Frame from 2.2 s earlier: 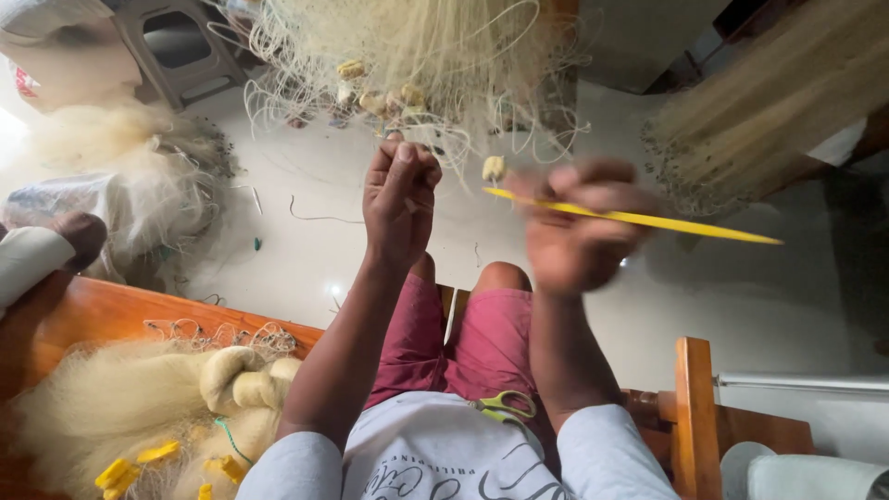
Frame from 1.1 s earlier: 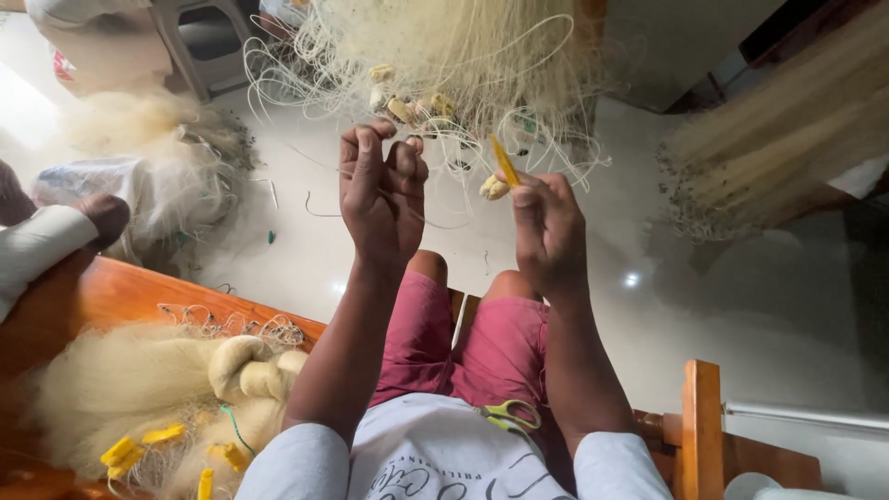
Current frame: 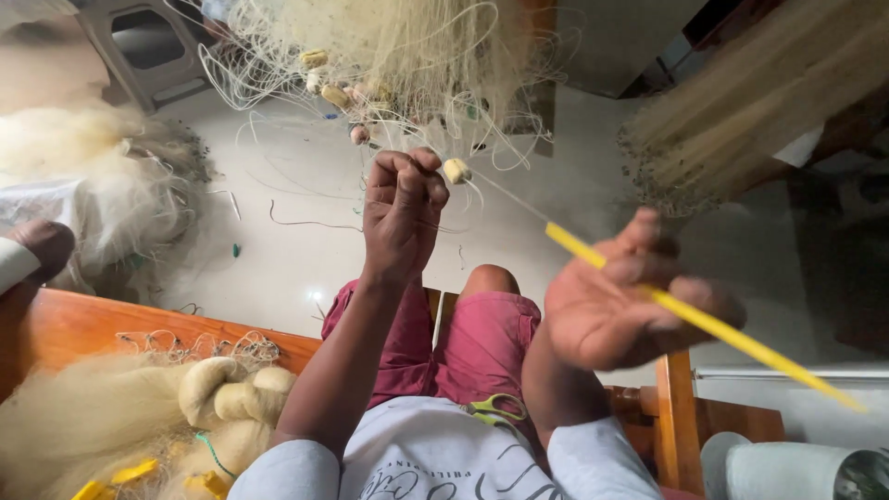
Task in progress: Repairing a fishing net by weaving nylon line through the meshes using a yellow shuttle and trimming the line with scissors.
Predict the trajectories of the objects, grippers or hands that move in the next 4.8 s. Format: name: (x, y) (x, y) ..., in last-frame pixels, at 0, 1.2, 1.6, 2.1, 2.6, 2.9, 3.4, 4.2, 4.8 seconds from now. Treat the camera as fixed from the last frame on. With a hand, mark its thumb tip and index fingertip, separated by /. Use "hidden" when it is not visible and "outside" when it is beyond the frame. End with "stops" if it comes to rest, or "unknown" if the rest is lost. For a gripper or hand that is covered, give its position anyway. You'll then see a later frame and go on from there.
yellow netting shuttle: (688, 312) (617, 276) (485, 267) (459, 310) (480, 335) (467, 332) (476, 152) (573, 169) (498, 220)
pale nylon fishing net with floats: (396, 62) (407, 76) (416, 88) (406, 95) (387, 93) (384, 84) (385, 65) (414, 61) (426, 74)
left hand: (412, 175)/(412, 177) (417, 190)/(400, 189) (401, 202)/(388, 197) (389, 214)/(387, 209) (387, 221)/(382, 221) (422, 219)/(379, 212) (371, 160)/(368, 178) (414, 145)/(400, 157) (460, 170)/(448, 155)
right hand: (650, 307)/(666, 297) (596, 274)/(591, 269) (468, 270)/(464, 257) (436, 301)/(429, 293) (445, 324)/(435, 316) (447, 355)/(435, 303) (451, 157)/(453, 145) (552, 180)/(546, 176) (476, 226)/(458, 220)

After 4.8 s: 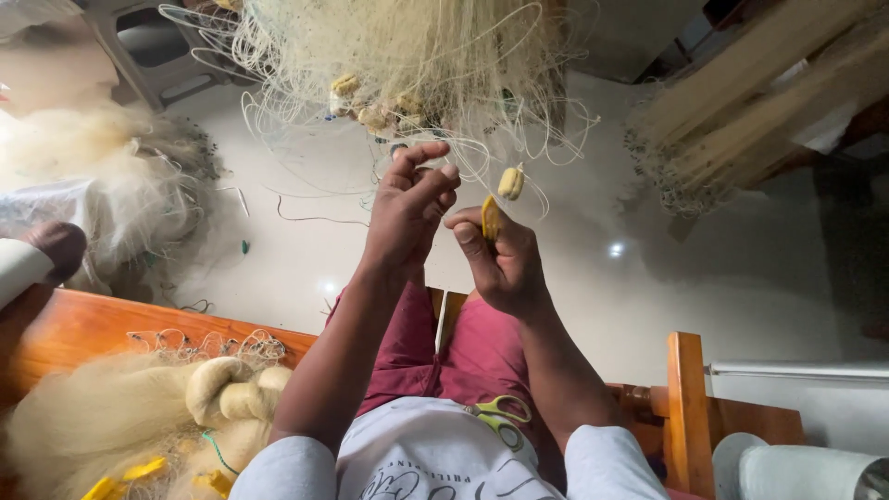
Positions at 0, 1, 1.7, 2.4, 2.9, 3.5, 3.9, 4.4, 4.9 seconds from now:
yellow netting shuttle: (490, 222) (476, 175) (489, 97) (507, 211) (479, 217) (534, 219) (478, 269) (462, 292) (501, 332)
pale nylon fishing net with floats: (414, 69) (397, 67) (406, 54) (401, 65) (385, 61) (388, 66) (390, 71) (402, 80) (407, 84)
left hand: (452, 169)/(440, 153) (362, 170)/(376, 172) (430, 159)/(434, 160) (420, 195)/(414, 186) (439, 200)/(423, 196) (422, 206)/(408, 206) (410, 211)/(402, 202) (403, 226)/(400, 217) (413, 252)/(397, 248)
right hand: (467, 228)/(449, 223) (487, 187)/(479, 179) (479, 126)/(487, 109) (506, 229)/(502, 219) (463, 228)/(466, 194) (516, 224)/(519, 193) (458, 264)/(449, 253) (438, 282)/(429, 272) (454, 315)/(447, 310)

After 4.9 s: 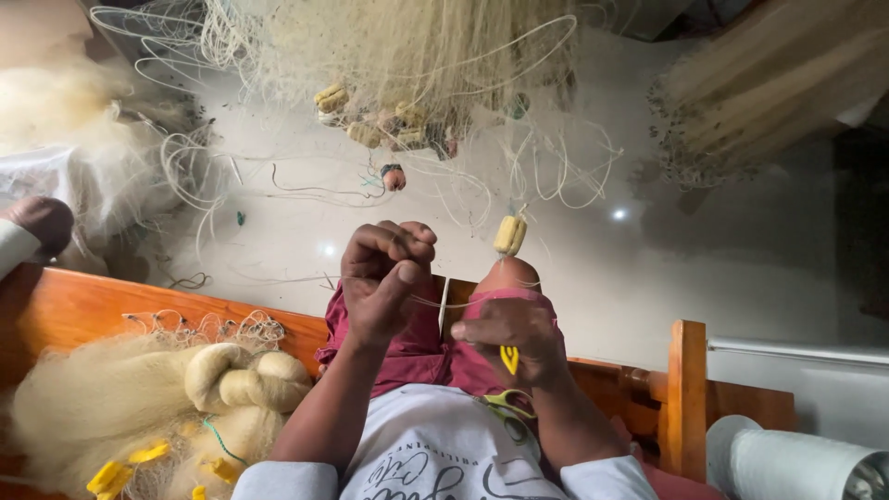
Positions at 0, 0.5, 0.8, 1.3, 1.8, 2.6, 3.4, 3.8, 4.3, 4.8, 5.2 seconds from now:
yellow netting shuttle: (510, 357) (484, 248) (523, 163) (444, 146) (456, 169) (489, 370) (555, 387) (546, 363) (538, 173) (525, 190) (631, 275)
pale nylon fishing net with floats: (410, 72) (412, 67) (397, 44) (408, 20) (410, 8) (416, 33) (415, 26) (406, 14) (376, 17) (354, 38) (386, 58)
left hand: (415, 266)/(397, 260) (396, 213)/(388, 228) (391, 168)/(384, 189) (437, 139)/(423, 143) (445, 136)/(438, 147) (469, 198)/(454, 183) (459, 194)/(417, 185) (467, 155)/(427, 171) (474, 179)/(426, 167) (437, 215)/(399, 201) (452, 228)/(439, 213)
right hand: (459, 335)/(451, 331) (500, 263)/(481, 228) (468, 172)/(464, 163) (453, 146)/(449, 128) (476, 177)/(462, 158) (502, 376)/(472, 364) (559, 390)/(530, 370) (554, 370)/(525, 344) (498, 154)/(500, 128) (479, 166)/(477, 177) (681, 280)/(570, 245)

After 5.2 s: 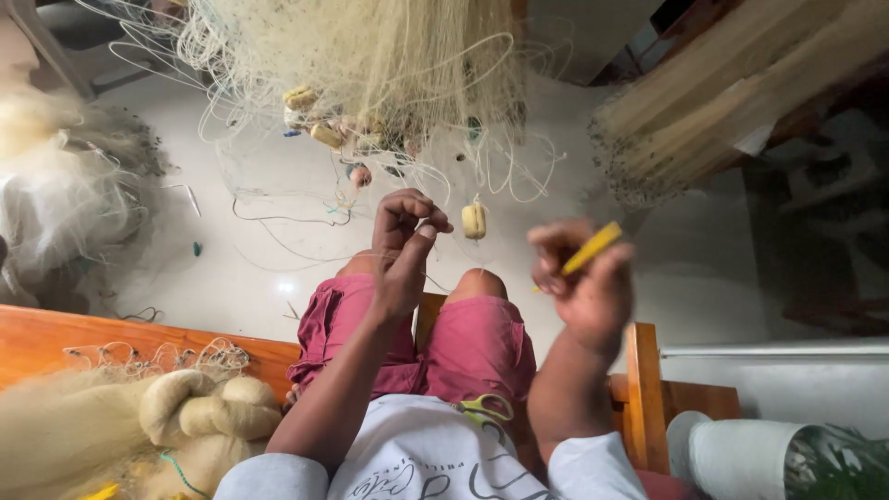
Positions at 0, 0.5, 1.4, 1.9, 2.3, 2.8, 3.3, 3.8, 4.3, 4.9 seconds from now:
yellow netting shuttle: (586, 253) (577, 199) (517, 302) (584, 274) (606, 154) (545, 235) (451, 337) (408, 336) (431, 379) (584, 220)
pale nylon fishing net with floats: (368, 76) (389, 72) (396, 49) (407, 67) (404, 74) (415, 76) (423, 72) (407, 74) (395, 80) (386, 89)
left hand: (430, 226)/(417, 213) (443, 232)/(435, 204) (490, 213)/(488, 178) (493, 205)/(484, 196) (475, 199)/(480, 206) (490, 209)/(490, 200) (499, 209)/(496, 195) (502, 207)/(485, 196) (487, 226)/(470, 214) (455, 213)/(459, 218)
right hand: (625, 250)/(534, 233) (522, 203)/(526, 203) (494, 316)/(500, 329) (559, 296)/(534, 287) (584, 171)/(531, 174) (510, 258)/(499, 244) (426, 353)/(431, 361) (381, 338)/(389, 353) (457, 389)/(426, 366) (544, 230)/(538, 211)

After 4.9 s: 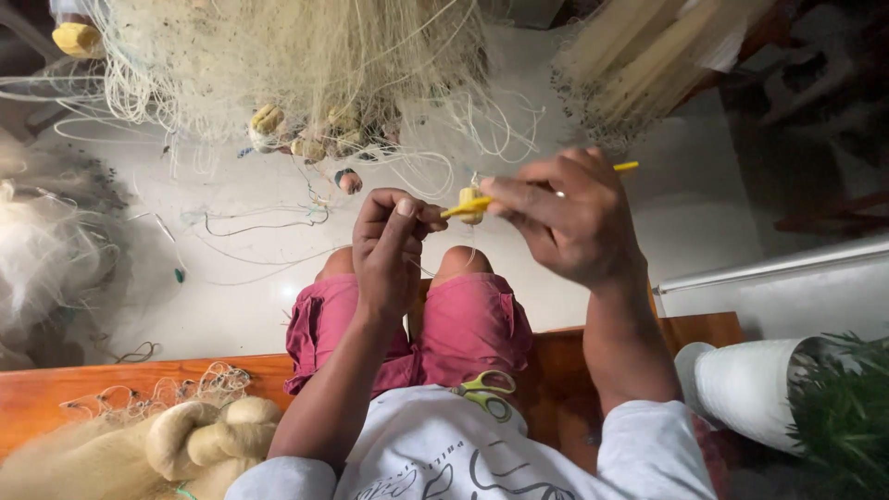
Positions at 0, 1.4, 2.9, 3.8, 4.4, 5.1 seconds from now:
yellow netting shuttle: (535, 190) (548, 317) (563, 225) (543, 219) (523, 350) (495, 121)
pale nylon fishing net with floats: (299, 81) (322, 55) (296, 56) (300, 71) (298, 82) (274, 77)
left hand: (405, 203)/(412, 207) (439, 159)/(445, 155) (510, 210)/(490, 172) (447, 199)/(452, 197) (432, 230)/(416, 204) (378, 194)/(383, 193)
right hand: (493, 209)/(485, 189) (551, 318)/(517, 326) (512, 192)/(559, 222) (509, 196)/(543, 210) (497, 375)/(489, 352) (495, 136)/(470, 92)

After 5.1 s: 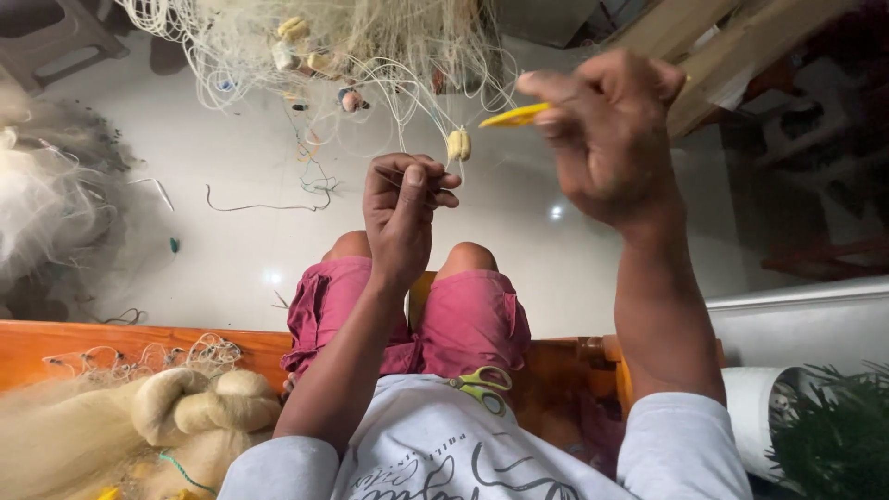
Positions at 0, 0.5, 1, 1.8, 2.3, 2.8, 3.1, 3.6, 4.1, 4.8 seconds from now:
yellow netting shuttle: (549, 110) (496, 149) (645, 188) (531, 138) (490, 142) (454, 154) (507, 95) (505, 94) (498, 93) (489, 110)
pale nylon fishing net with floats: (333, 44) (350, 50) (385, 60) (345, 50) (321, 35) (341, 41) (347, 55) (372, 71) (352, 68) (329, 62)
left hand: (416, 173)/(419, 172) (421, 183)/(425, 182) (444, 201)/(434, 186) (406, 171)/(414, 183) (398, 156)/(414, 181) (422, 171)/(428, 174) (429, 177)/(431, 182) (428, 183)/(439, 194) (424, 190)/(433, 203) (427, 197)/(430, 195)
right hand: (550, 122)/(525, 81) (461, 191)/(461, 155) (622, 210)/(599, 188) (489, 146)/(469, 148) (455, 156)/(445, 147) (459, 162)/(446, 143) (508, 120)/(488, 102) (520, 38)/(491, 69) (517, 51)/(529, 63) (523, 42)/(545, 60)

